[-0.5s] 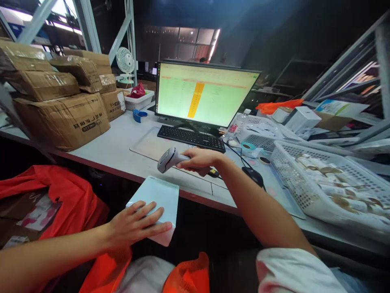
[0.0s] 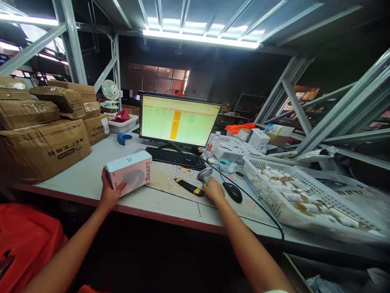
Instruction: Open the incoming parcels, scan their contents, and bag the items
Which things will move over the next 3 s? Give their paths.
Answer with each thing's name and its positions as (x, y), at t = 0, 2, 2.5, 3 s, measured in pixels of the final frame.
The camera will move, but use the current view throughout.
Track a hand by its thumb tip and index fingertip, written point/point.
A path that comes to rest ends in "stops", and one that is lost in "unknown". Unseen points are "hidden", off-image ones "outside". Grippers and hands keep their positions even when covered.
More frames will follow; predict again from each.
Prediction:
grey barcode scanner: (205, 177) (213, 186) (213, 186) hidden

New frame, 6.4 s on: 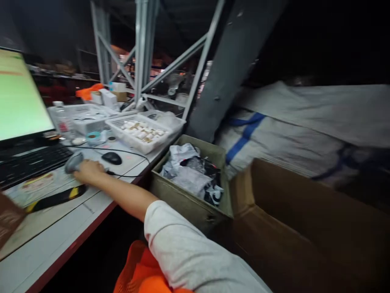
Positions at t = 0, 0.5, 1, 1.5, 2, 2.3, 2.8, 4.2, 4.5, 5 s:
grey barcode scanner: (76, 164) (73, 166) (69, 169) (76, 176) stops
black and yellow utility knife: (56, 199) (56, 199) (56, 199) (56, 199) (56, 199) (56, 199) (47, 198) (63, 198) (76, 189) outside

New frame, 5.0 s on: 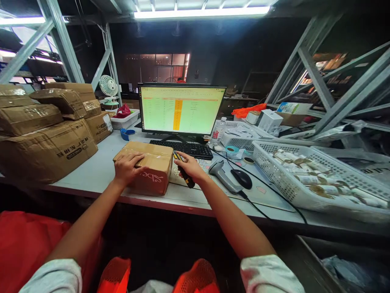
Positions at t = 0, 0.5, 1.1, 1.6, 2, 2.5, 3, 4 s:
black and yellow utility knife: (184, 170) (183, 183) (139, 142) (159, 151) (171, 156) (183, 161) (176, 167) (176, 167)
left hand: (149, 163)/(146, 155) (148, 165)/(146, 157) (143, 160)/(145, 160) (142, 160)/(145, 161) (142, 160)/(145, 161) (143, 159)/(145, 161) (143, 159)/(145, 163) (151, 150)/(147, 152)
right hand: (175, 162)/(175, 152) (171, 174)/(173, 161) (151, 145)/(141, 143) (125, 145)/(123, 144) unknown

